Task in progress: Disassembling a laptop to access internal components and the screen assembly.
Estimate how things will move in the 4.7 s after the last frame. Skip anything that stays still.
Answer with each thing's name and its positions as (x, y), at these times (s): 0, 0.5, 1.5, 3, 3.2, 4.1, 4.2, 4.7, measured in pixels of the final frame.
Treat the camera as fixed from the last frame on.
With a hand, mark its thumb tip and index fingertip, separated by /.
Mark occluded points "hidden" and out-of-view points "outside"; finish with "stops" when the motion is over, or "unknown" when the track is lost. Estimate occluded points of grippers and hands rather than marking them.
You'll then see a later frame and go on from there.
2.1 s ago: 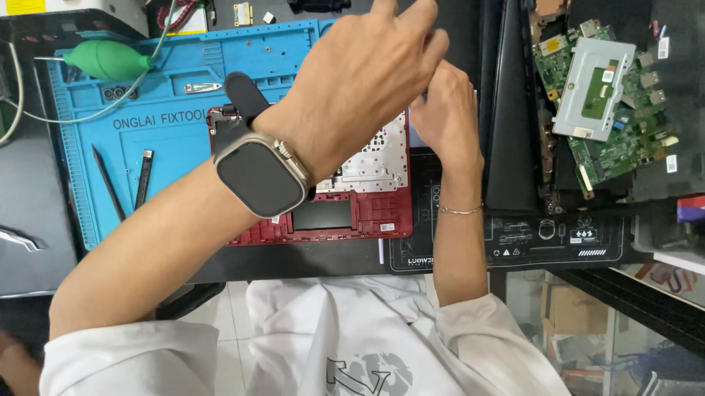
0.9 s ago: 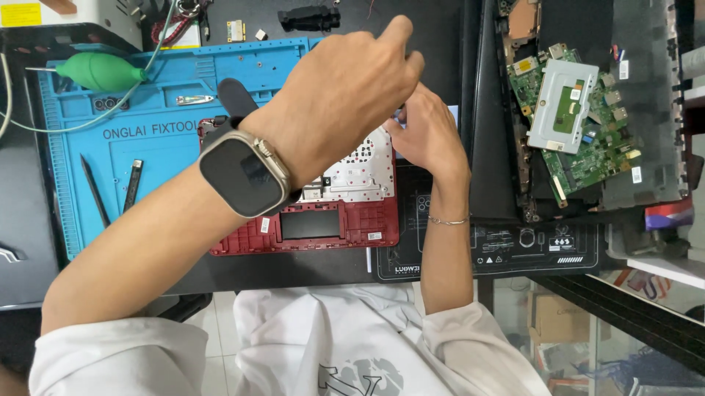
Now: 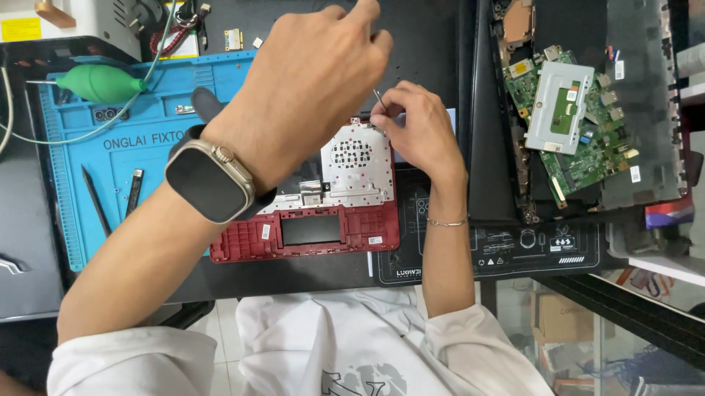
black-handled screwdriver: (361, 68) (361, 64) (374, 86) hidden hidden hidden hidden hidden
left hand: (346, 75)/(356, 56) (340, 61)/(346, 48) (368, 84)/(366, 73) (385, 100)/(380, 105) (388, 95)/(383, 95) (393, 90)/(391, 88) (388, 92)/(384, 95) (388, 92)/(379, 95)
right hand: (376, 121)/(379, 113) (381, 103)/(384, 97) (394, 94)/(395, 85) (390, 96)/(399, 93) (390, 97)/(398, 99) (385, 97)/(401, 90) (386, 94)/(403, 86) (387, 106)/(402, 100)

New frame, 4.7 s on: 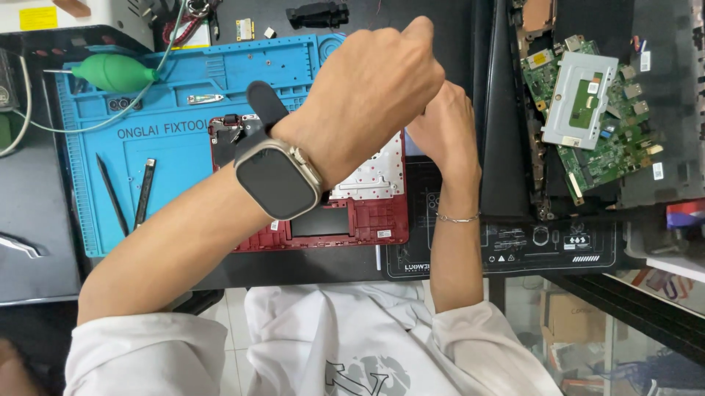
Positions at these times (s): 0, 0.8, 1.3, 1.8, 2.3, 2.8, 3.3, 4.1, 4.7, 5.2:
left hand: (400, 84)/(391, 86) (391, 92)/(387, 83) (369, 78)/(381, 56) (375, 76)/(378, 61) (404, 81)/(403, 74) (404, 77)/(401, 71) (408, 70)/(398, 80) (389, 83)/(392, 75) (375, 72)/(374, 62) (318, 48)/(306, 28)
right hand: (397, 100)/(412, 93) (399, 108)/(410, 102) (393, 114)/(401, 104) (399, 95)/(405, 93) (412, 80)/(417, 72) (401, 112)/(412, 107) (405, 105)/(409, 107) (411, 100)/(409, 93) (405, 104)/(399, 96) (394, 98)/(392, 91)

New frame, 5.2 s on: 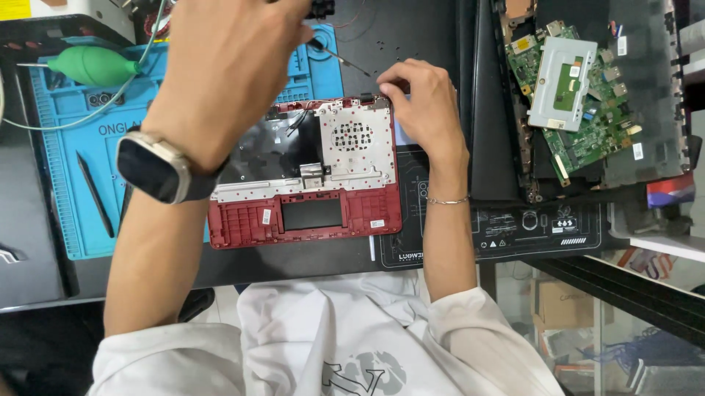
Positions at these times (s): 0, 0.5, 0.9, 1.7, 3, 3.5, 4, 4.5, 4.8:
black-handled screwdriver: (319, 47) (165, 136) (159, 152) stops
left hand: (310, 31)/(297, 10) (144, 149)/(139, 160) (173, 161)/(154, 155) (202, 152)/(198, 135) (200, 136)/(198, 125) (192, 104)/(185, 105) (199, 98)/(183, 95) (281, 107)/(268, 99) (366, 120)/(362, 104)
right hand: (386, 86)/(384, 79) (376, 89)/(379, 72) (366, 113)/(367, 93) (364, 112)/(366, 94) (365, 114)/(367, 96) (365, 113)/(366, 93) (372, 116)/(369, 95) (383, 113)/(375, 93) (403, 91)/(387, 84)

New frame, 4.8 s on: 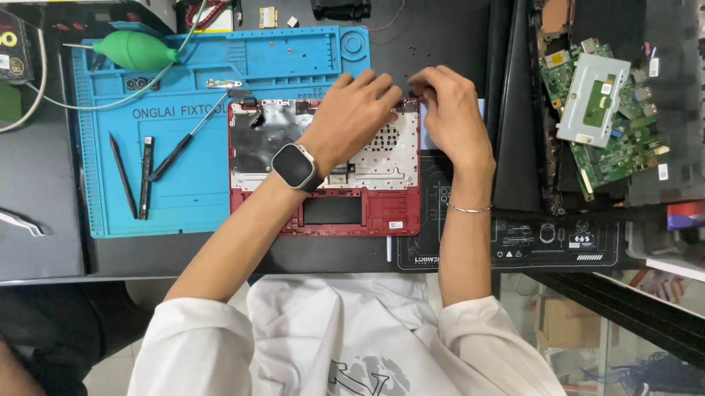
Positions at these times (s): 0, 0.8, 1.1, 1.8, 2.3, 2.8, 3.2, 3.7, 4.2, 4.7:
left hand: (392, 116)/(389, 100) (401, 109)/(399, 99) (405, 111)/(400, 105) (399, 109)/(400, 103) (378, 130)/(387, 113) (390, 147)/(396, 117) (389, 155)/(397, 120) (387, 159)/(398, 125) stops
right hand: (429, 90)/(415, 82) (428, 84)/(417, 75) (428, 83)/(417, 75) (422, 88)/(417, 76) (423, 102)/(411, 83) (421, 101)/(411, 84) (437, 92)/(424, 74) (435, 90)/(435, 63) (416, 87)/(442, 52) (434, 90)/(460, 64)

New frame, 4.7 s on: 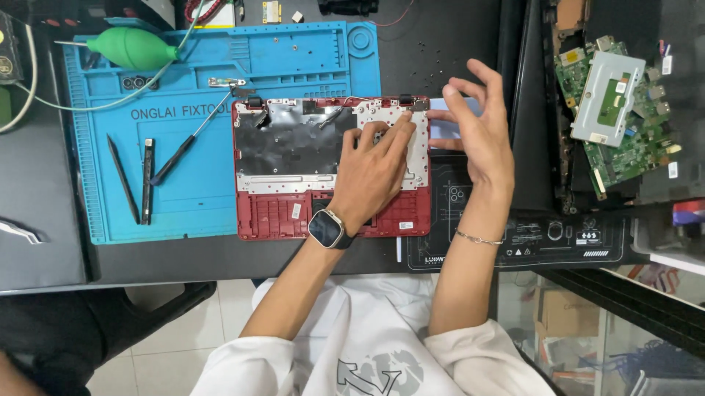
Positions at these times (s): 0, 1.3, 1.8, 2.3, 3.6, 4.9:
right hand: (449, 89)/(473, 62) (505, 86)/(476, 74) (496, 90)/(476, 76) (500, 88)/(476, 74) (419, 112)/(419, 100) (435, 117)/(402, 100)

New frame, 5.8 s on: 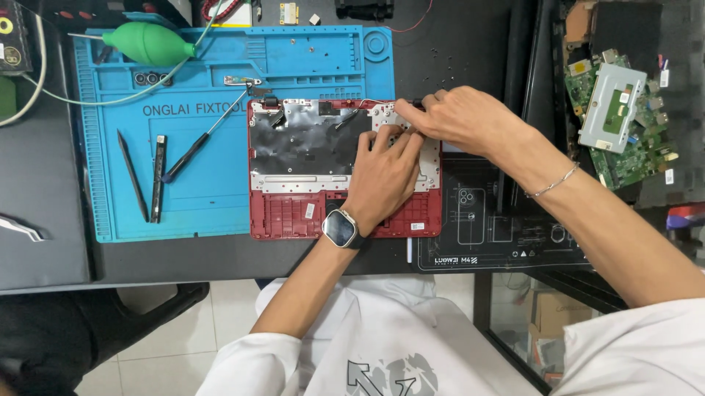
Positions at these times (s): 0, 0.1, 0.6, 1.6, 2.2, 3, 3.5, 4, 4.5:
left hand: (415, 160)/(418, 139) (415, 160)/(419, 137) (414, 161)/(420, 130) (415, 161)/(418, 135) (415, 161)/(425, 130) stops
right hand: (434, 115)/(414, 99) (435, 117)/(416, 101) (441, 120)/(407, 95) (432, 115)/(412, 95) (443, 116)/(422, 82) (430, 117)/(425, 91) (427, 123)/(419, 90) stops

